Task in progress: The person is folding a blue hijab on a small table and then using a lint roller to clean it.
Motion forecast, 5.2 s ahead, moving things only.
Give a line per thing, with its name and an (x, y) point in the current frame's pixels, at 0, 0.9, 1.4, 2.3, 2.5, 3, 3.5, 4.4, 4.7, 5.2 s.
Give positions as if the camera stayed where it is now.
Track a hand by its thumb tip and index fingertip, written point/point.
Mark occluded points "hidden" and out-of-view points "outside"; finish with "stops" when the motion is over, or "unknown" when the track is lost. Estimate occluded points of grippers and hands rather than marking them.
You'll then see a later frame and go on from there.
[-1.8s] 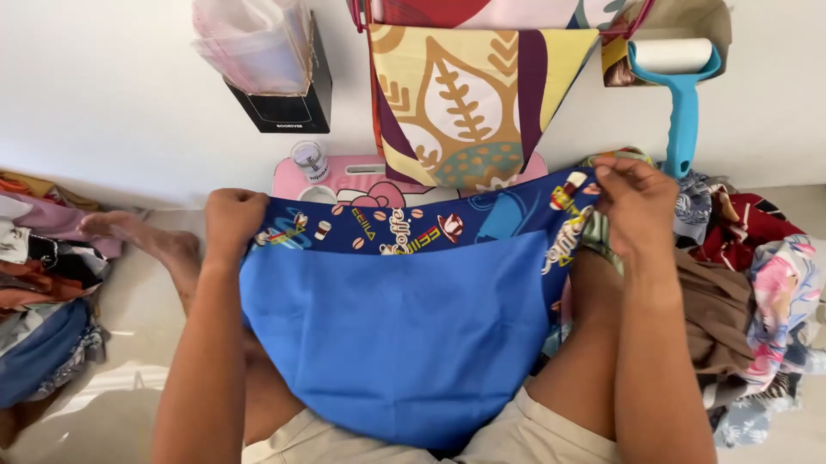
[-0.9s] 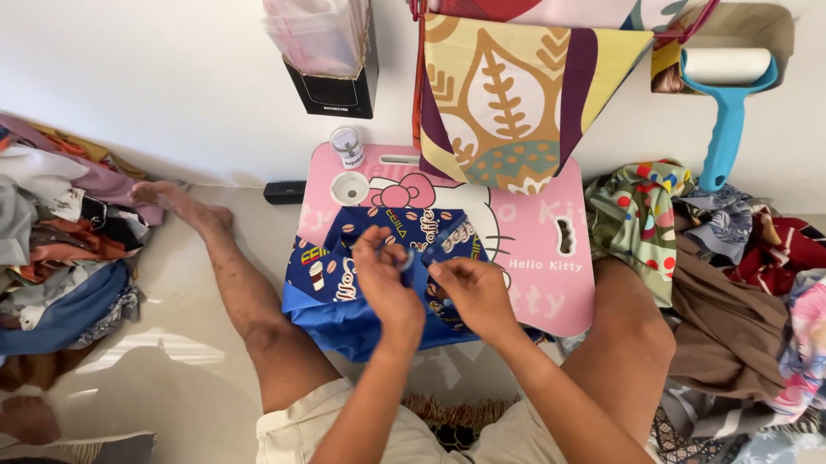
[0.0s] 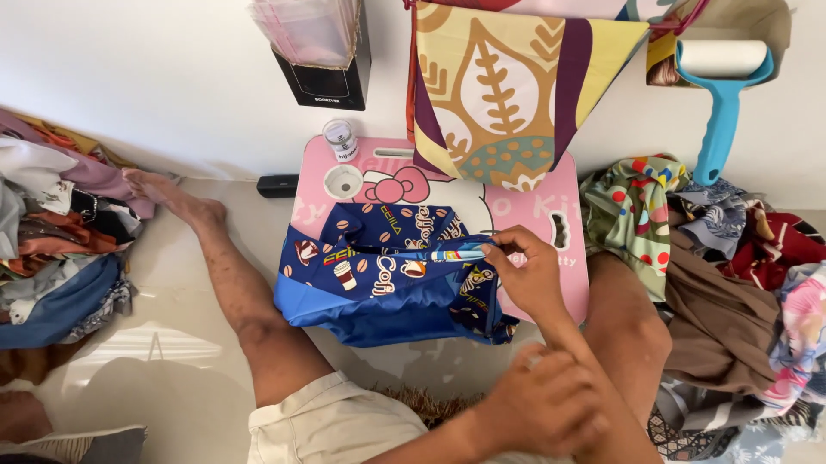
blue hijab with coffee-print border: (390, 277) (391, 275) (386, 281) (455, 311) (454, 289) (457, 239) (430, 244) (447, 256) (451, 264) (421, 260)
left hand: (603, 412)/(594, 400) (632, 397)/(611, 364) (608, 363)/(586, 358) (336, 219)/(334, 216) (284, 204)/(299, 207) (251, 162)/(269, 154) (198, 179)/(207, 163) (255, 204)/(259, 197) (255, 210)/(262, 205) (167, 210)/(148, 204)
right hand: (486, 252)/(490, 244) (477, 244)/(482, 239) (473, 243)/(477, 239) (641, 302)/(657, 288) (703, 212)/(719, 201) (727, 138)/(739, 134) (695, 229)/(704, 220) (690, 214)/(697, 196) (694, 206)/(701, 193) (735, 216)/(753, 196)

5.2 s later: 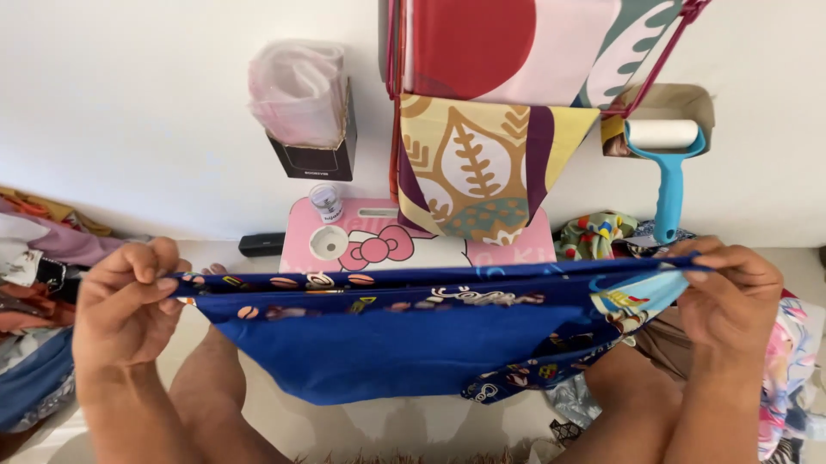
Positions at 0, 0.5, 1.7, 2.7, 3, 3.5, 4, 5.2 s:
blue hijab with coffee-print border: (419, 330) (410, 330) (394, 332) (390, 350) (392, 351) (396, 355) (369, 329) (345, 320)
left hand: (164, 287)/(147, 284) (215, 284)/(235, 272) (197, 282)/(214, 271) (455, 306)/(461, 285) (454, 299)/(458, 282) (453, 277)/(454, 268) (347, 224)/(345, 218) (77, 221)/(96, 218)
right hand: (692, 279)/(703, 262) (610, 263)/(621, 251) (581, 273)/(590, 267) (464, 300)/(469, 300) (465, 296)/(466, 296) (461, 297)/(460, 300) (454, 315)/(455, 314) (507, 316)/(505, 310)

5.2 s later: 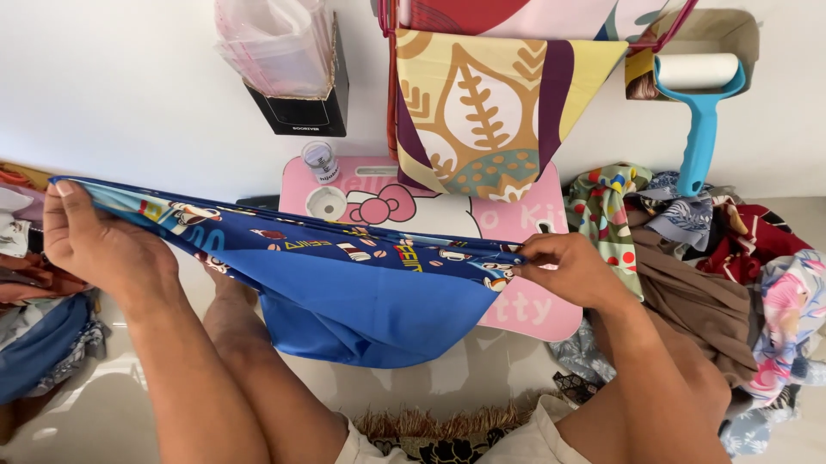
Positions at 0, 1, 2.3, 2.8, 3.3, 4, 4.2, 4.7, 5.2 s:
blue hijab with coffee-print border: (355, 284) (393, 277) (438, 391) (474, 387) (461, 330) (447, 355) (440, 327) (425, 290) (424, 279)
left hand: (59, 191)/(81, 187) (82, 189)/(98, 194) (198, 336)/(172, 323) (203, 292)/(198, 284) (208, 328)/(198, 278) (225, 320)/(227, 303) (273, 267)/(272, 260) (294, 242)/(298, 231) (295, 216)/(296, 205)
right hand: (520, 272)/(518, 266) (624, 259)/(630, 232) unknown

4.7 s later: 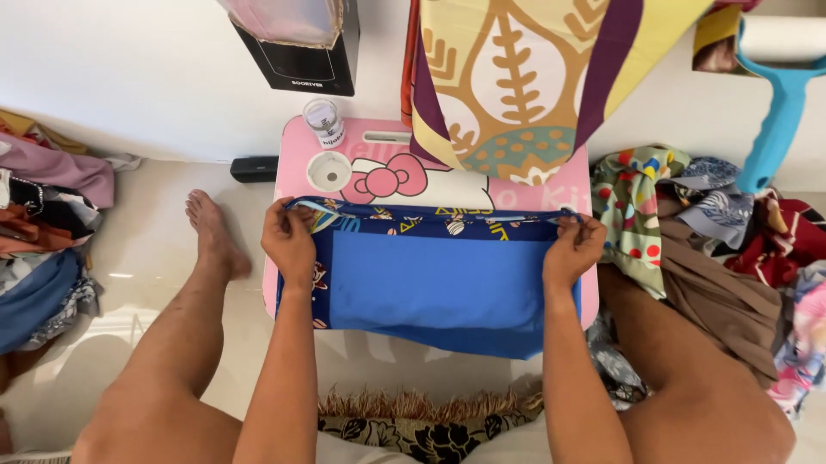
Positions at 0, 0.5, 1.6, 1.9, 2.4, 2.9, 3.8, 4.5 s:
blue hijab with coffee-print border: (432, 273) (432, 262) (437, 269) (431, 268) (429, 284) (431, 268) (433, 258) (435, 257)
left hand: (290, 212)/(294, 199) (291, 182)/(293, 170) (290, 188)/(294, 179) (275, 215)/(277, 209) (281, 225)/(284, 217) (284, 222)/(287, 216) (295, 196)/(300, 186) (283, 255)/(240, 244)
right hand: (574, 220)/(577, 218) (572, 179)/(573, 176) (574, 187)/(577, 186) (579, 222)/(586, 221) (567, 237)/(571, 234) (572, 222)/(579, 225) (560, 195)/(564, 193) (596, 265)/(633, 267)

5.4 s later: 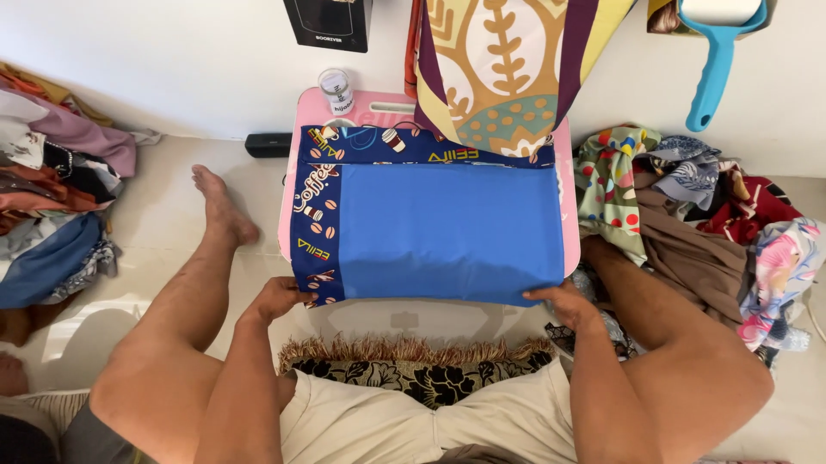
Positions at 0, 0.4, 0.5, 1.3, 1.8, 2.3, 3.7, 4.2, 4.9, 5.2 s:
blue hijab with coffee-print border: (426, 219) (428, 235) (429, 236) (430, 241) (428, 233) (429, 204) (422, 202) (427, 203) (427, 199) (430, 197)
left hand: (321, 299)/(312, 290) (265, 271)/(261, 269) (291, 283)/(283, 278) (232, 156)/(220, 157) (279, 162)/(269, 144) (292, 194)/(290, 184) (298, 209)/(276, 188) (298, 202)/(290, 175) (305, 203)/(289, 173) (324, 216)/(313, 192)
right hand: (524, 296)/(544, 272) (540, 316)/(552, 304) (549, 314)/(560, 297) (564, 343)/(559, 323) (575, 332)/(568, 307) (574, 201)/(576, 200) (545, 225)/(542, 206) (553, 238)/(552, 218) (553, 243)/(549, 229) (559, 248)/(554, 229)

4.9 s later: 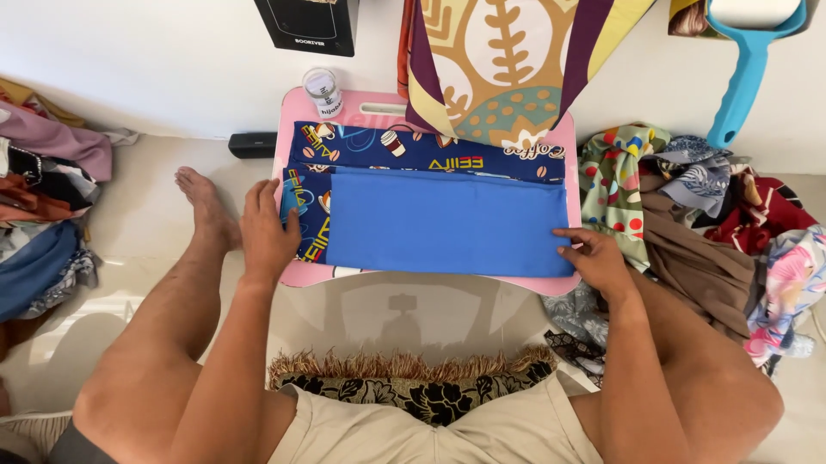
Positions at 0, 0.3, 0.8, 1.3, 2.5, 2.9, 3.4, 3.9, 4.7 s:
left hand: (297, 214)/(279, 183) (319, 228)/(306, 201) (319, 232)/(303, 203) (318, 237)/(294, 204) (342, 230)/(313, 197) (343, 222)/(319, 188) (394, 221)/(393, 189) (397, 221)/(396, 189) (367, 209)/(347, 183)
right hand: (562, 251)/(557, 236) (568, 256)/(563, 236) (562, 263)/(559, 246) (552, 211)/(557, 193) (494, 227)/(524, 198) (489, 219)/(527, 189) (450, 227)/(467, 192) (523, 217)/(545, 190) (729, 86)/(784, 60)

